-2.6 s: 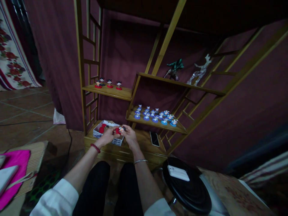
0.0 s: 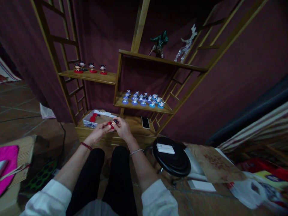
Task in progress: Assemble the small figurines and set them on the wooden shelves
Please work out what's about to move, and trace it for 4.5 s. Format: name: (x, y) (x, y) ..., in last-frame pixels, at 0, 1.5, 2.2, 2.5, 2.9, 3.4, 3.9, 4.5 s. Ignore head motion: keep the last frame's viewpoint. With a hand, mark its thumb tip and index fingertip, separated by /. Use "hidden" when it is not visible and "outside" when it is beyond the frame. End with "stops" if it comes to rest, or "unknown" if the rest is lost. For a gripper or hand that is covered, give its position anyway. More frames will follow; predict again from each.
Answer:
small black-haired figurine in orange: (114, 122) (110, 123) (106, 122) (106, 122) (103, 116) (103, 114) (104, 112) (103, 111)
round red figurine base: (111, 125) (106, 126) (102, 125) (102, 125) (100, 119) (100, 116) (100, 115) (100, 113)
left hand: (113, 126)/(115, 123) (107, 126)/(108, 123) (102, 125)/(103, 123) (102, 126)/(104, 123) (99, 121)/(101, 116) (100, 119)/(101, 113) (100, 118)/(101, 112) (100, 116)/(101, 110)
right hand: (114, 124)/(112, 119) (109, 125)/(108, 120) (104, 124)/(103, 118) (104, 124)/(103, 119) (102, 119)/(102, 111) (102, 116)/(100, 110) (103, 117)/(103, 108) (100, 117)/(101, 107)

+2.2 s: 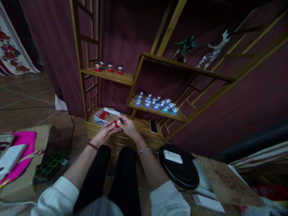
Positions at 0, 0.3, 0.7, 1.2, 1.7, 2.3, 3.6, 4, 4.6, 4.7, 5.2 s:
small black-haired figurine in orange: (119, 122) (119, 122) (118, 116) (119, 114) (119, 112) (119, 111) (113, 94) (113, 95) (114, 89) (114, 88) (114, 79)
round red figurine base: (116, 125) (116, 125) (115, 119) (115, 116) (116, 115) (116, 113) (111, 99) (111, 101) (112, 93) (112, 92) (112, 83)
left hand: (116, 124)/(117, 123) (116, 125)/(118, 123) (115, 120)/(116, 115) (116, 118)/(117, 113) (116, 117)/(117, 112) (116, 116)/(117, 110) (110, 99)/(110, 96) (111, 101)/(111, 97) (111, 94)/(111, 91) (112, 92)/(112, 89) (110, 84)/(111, 82)
right hand: (118, 124)/(117, 117) (118, 124)/(117, 118) (117, 119)/(117, 111) (118, 116)/(116, 110) (118, 117)/(119, 108) (116, 117)/(118, 107) (110, 99)/(111, 92) (112, 98)/(111, 96) (112, 94)/(113, 87) (112, 93)/(113, 86) (111, 85)/(112, 79)

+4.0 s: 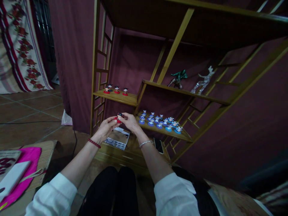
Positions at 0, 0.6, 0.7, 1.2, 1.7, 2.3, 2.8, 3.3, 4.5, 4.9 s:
small black-haired figurine in orange: (120, 116) (121, 110) (121, 110) (121, 103) (122, 96) (121, 94) (120, 94) (119, 93) stops
round red figurine base: (118, 121) (119, 115) (119, 113) (120, 107) (121, 100) (120, 98) (119, 97) (118, 96) stops
left hand: (118, 121)/(118, 118) (119, 115)/(119, 113) (119, 114)/(119, 111) (119, 107)/(119, 104) (116, 102)/(117, 97) (115, 101)/(118, 96) (115, 101)/(118, 96) (116, 100)/(118, 95) (117, 97)/(116, 95) (117, 97)/(116, 95)
right hand: (119, 118)/(118, 116) (119, 115)/(120, 109) (119, 114)/(120, 108) (119, 108)/(120, 102) (119, 99)/(121, 94) (118, 96)/(119, 92) (117, 96)/(118, 90) (116, 95)/(117, 89) stops

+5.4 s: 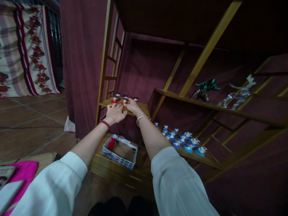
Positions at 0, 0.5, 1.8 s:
left hand: (126, 111)/(124, 107) (126, 111)/(124, 107) (117, 160)/(120, 158)
right hand: (123, 105)/(123, 101) (124, 105)/(124, 100) (124, 159)/(120, 157)

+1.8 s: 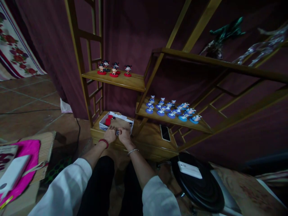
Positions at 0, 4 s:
left hand: (114, 133)/(117, 131) (123, 126)/(125, 124)
right hand: (120, 132)/(117, 130) (125, 125)/(125, 122)

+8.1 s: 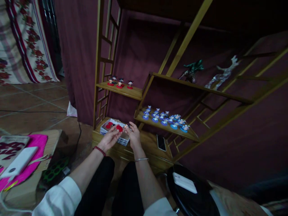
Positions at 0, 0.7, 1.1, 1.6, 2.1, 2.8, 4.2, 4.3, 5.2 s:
right hand: (126, 126)/(129, 123) (124, 126)/(125, 122) (123, 127)/(125, 122) (125, 126)/(126, 121) (126, 125)/(127, 121) (124, 126)/(125, 121) (123, 124)/(122, 121) (123, 124)/(122, 121) (124, 124)/(125, 120)

